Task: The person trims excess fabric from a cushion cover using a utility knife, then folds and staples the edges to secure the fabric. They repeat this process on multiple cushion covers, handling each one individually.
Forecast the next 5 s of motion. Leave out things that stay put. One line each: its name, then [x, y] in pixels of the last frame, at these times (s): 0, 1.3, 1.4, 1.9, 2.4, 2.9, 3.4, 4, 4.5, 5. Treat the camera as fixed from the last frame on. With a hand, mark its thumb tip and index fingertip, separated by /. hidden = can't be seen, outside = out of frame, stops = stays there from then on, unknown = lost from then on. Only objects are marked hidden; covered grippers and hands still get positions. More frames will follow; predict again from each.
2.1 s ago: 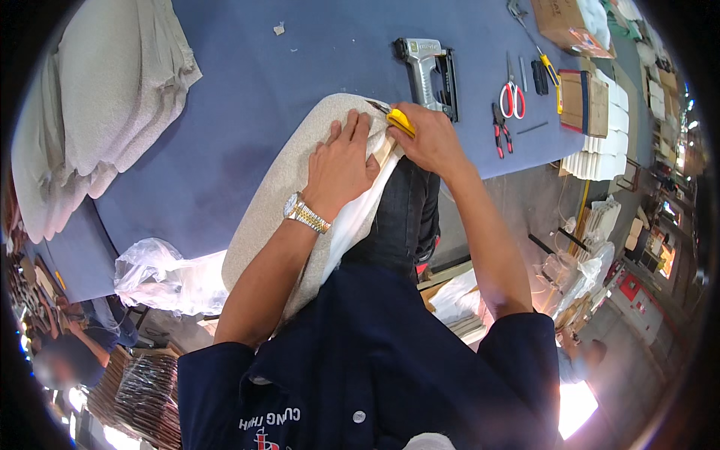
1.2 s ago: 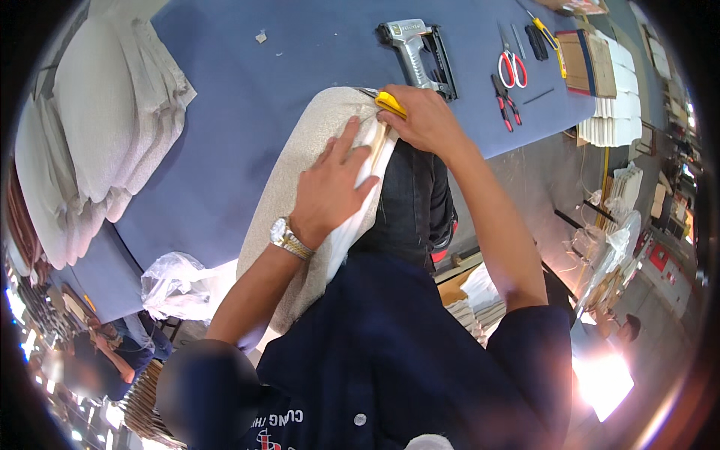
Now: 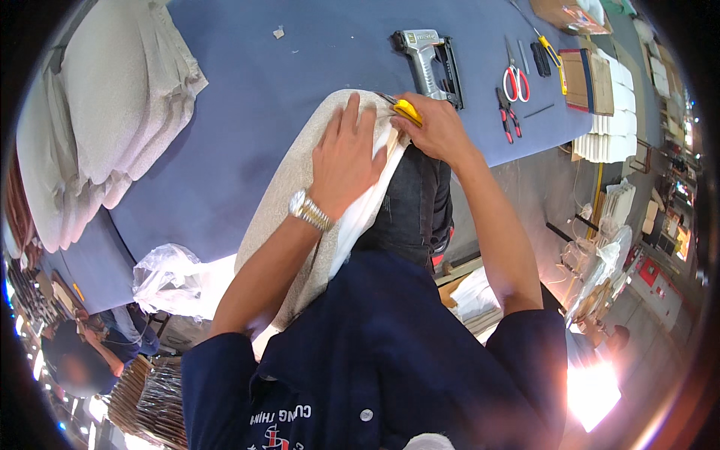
beige fabric-covered cushion panel: [317, 202] [321, 200] [320, 199] [319, 202] [324, 197] [329, 192] [326, 178] [321, 179] [319, 185] [325, 185]
yellow utility knife: [406, 110] [426, 115] [428, 112] [422, 109] [432, 103] [414, 109] [410, 114] [428, 127] [423, 125] [451, 156]
left hand: [378, 141]/[370, 114] [386, 122]/[383, 117] [389, 125]/[385, 118] [394, 124]/[388, 109] [389, 122]/[384, 113] [383, 123]/[374, 119] [382, 130]/[379, 117] [386, 127]/[385, 120] [387, 130]/[384, 117] [382, 125]/[376, 115]
right hand: [393, 119]/[399, 108] [405, 120]/[413, 110] [405, 120]/[410, 105] [405, 121]/[410, 101] [404, 116]/[413, 101] [398, 122]/[407, 100] [401, 124]/[408, 101] [403, 130]/[403, 101] [405, 128]/[408, 104] [429, 139]/[446, 117]

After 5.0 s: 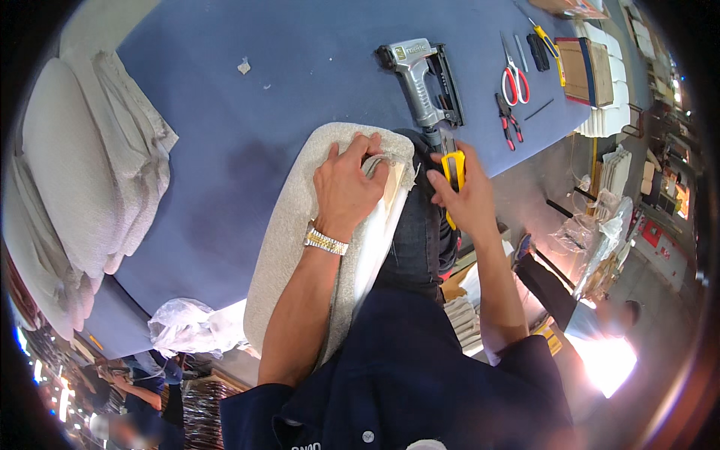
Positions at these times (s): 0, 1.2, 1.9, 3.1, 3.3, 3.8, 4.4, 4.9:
beige fabric-covered cushion panel: [326, 238] [341, 229] [343, 239] [341, 232] [325, 220] [312, 218] [313, 236] [282, 290]
yellow utility knife: [453, 180] [439, 178] [466, 125] [470, 121] stops
left hand: [379, 163]/[370, 152] [369, 132]/[357, 124] [374, 155]/[364, 149] [373, 135]/[362, 121] [356, 119]/[339, 107] [324, 107]/[311, 102] [301, 145]/[292, 119] [231, 222]/[220, 200]
right hand: [431, 173]/[447, 143] [446, 164]/[442, 153] [462, 114]/[464, 98] [400, 134]/[390, 108] [383, 114]/[376, 88] [354, 102]/[345, 75] [338, 130]/[325, 107] [252, 212]/[234, 180]

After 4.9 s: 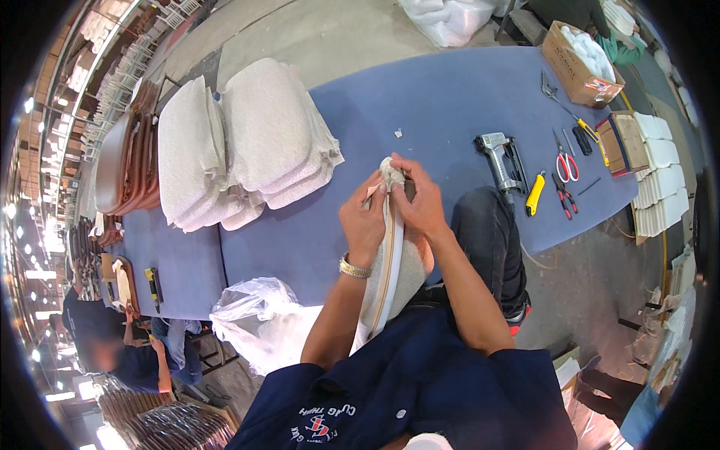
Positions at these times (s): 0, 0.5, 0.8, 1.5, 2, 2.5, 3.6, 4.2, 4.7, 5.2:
beige fabric-covered cushion panel: [391, 253] [395, 250] [386, 245] [359, 176] [326, 198] [436, 199] [399, 190] [398, 195] [383, 188] [376, 174]
left hand: [383, 186]/[380, 174] [392, 193]/[393, 183] [368, 179]/[367, 175] [356, 170]/[342, 155] [340, 212]/[334, 194] [402, 274]/[386, 246] [404, 248]/[373, 237] [411, 254]/[381, 237] [382, 247]/[360, 238] [368, 243]/[353, 227]
right hand: [396, 185]/[394, 163] [407, 186]/[398, 163] [397, 189]/[395, 163] [405, 198]/[413, 161] [417, 256]/[388, 196] [461, 165]/[429, 155] [383, 240]/[393, 233] [392, 229]/[407, 237] [372, 225]/[385, 238] [363, 225]/[377, 238]

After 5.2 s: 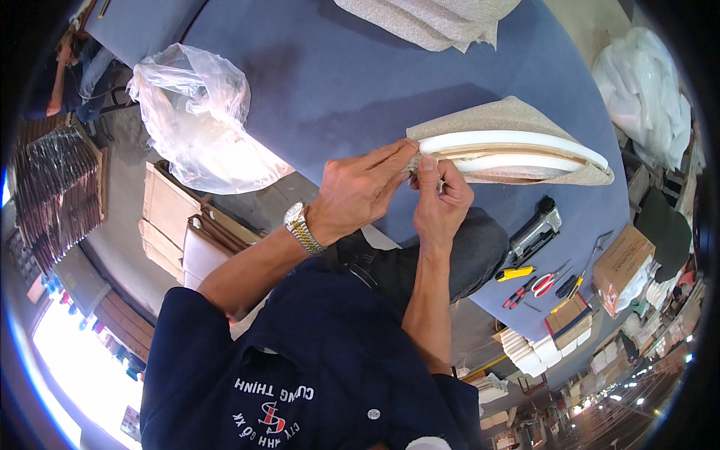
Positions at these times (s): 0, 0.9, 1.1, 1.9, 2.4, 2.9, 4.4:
beige fabric-covered cushion panel: [506, 146] [492, 183] [494, 178] [502, 183] stops
silver pneumatic staple gun: [534, 231] [534, 231] [534, 231] [552, 251] [529, 318] [451, 264] [407, 260]
left hand: [404, 177]/[414, 145] [419, 214]/[406, 162] [420, 210]/[404, 158] [417, 204]/[402, 159] [407, 197]/[393, 154] [413, 212]/[408, 160] [391, 216]/[408, 163]
right hand: [425, 157]/[417, 181] [419, 230]/[423, 230] [471, 242]/[470, 238] [551, 242]/[557, 241] [503, 318]/[518, 304] [420, 280]/[439, 253] [391, 268]/[410, 245]

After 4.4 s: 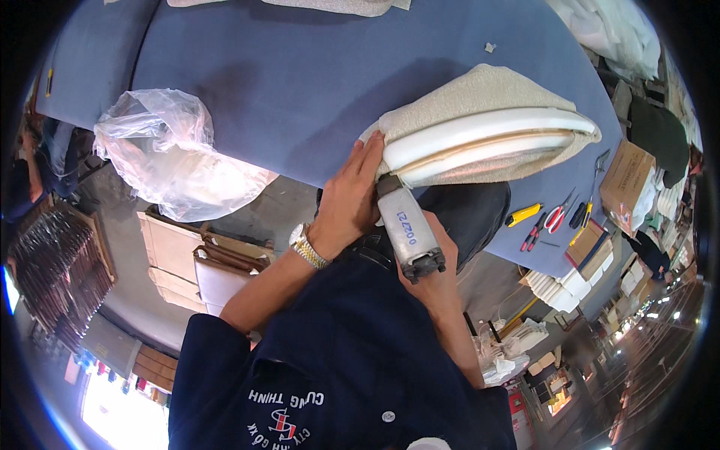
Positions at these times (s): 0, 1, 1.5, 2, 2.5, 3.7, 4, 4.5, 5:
beige fabric-covered cushion panel: [481, 129] [486, 121] [481, 127] [467, 120] [470, 116] [480, 115] [488, 114] [469, 67] [429, 124]
yellow utility knife: [523, 214] [522, 212] [594, 176] [429, 146] [419, 145] [448, 152] [551, 232] [393, 315] [500, 260]
silver pneumatic staple gun: [408, 231] [524, 187] stops
left hand: [381, 191]/[380, 133] [362, 158]/[358, 129] [411, 167]/[384, 124] [408, 161]/[385, 118] [408, 160]/[386, 120] [393, 165]/[389, 108] [387, 148]/[386, 103] [351, 70]/[339, 47] outside
right hand: [396, 243]/[407, 214] [522, 198]/[521, 209] [594, 171]/[588, 159] [449, 146]/[443, 137] [439, 141]/[427, 133] [426, 148]/[435, 142] [549, 203]/[553, 203] [400, 304]/[400, 307] [505, 247]/[505, 250]

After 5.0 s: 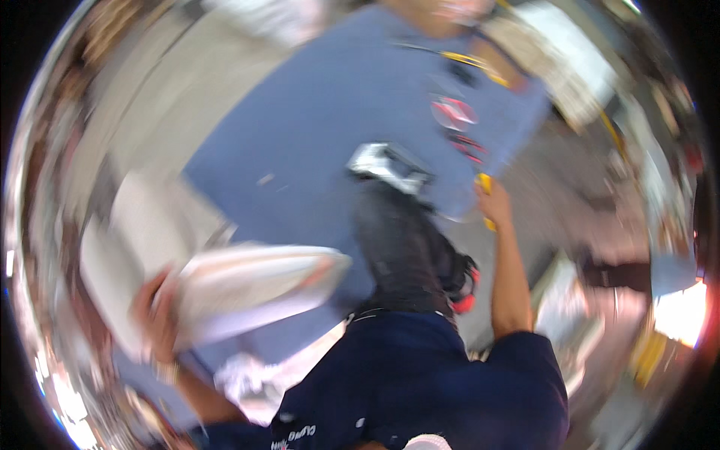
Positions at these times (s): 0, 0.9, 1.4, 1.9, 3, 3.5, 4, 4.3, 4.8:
beige fabric-covered cushion panel: [257, 290] [221, 320] [218, 333] [227, 342] [230, 355] [264, 348] [305, 311] [337, 303] [337, 290]
yellow utility knife: [486, 198] [419, 147] stops
left hand: [168, 282]/[165, 266] [205, 327]/[181, 310] [210, 348]/[188, 333] [207, 364]/[191, 358] [208, 372]/[173, 358] [195, 399]/[189, 387] [281, 386]/[283, 376] [333, 351]/[315, 346] [357, 314]/[331, 281]
right hand: [478, 185]/[487, 182] [222, 315]/[204, 307] [202, 326]/[203, 324] [208, 358]/[208, 349] [208, 367]/[209, 363] [331, 276]/[330, 284] [335, 220]/[335, 223] [363, 274]/[362, 233] [371, 261]/[375, 257]

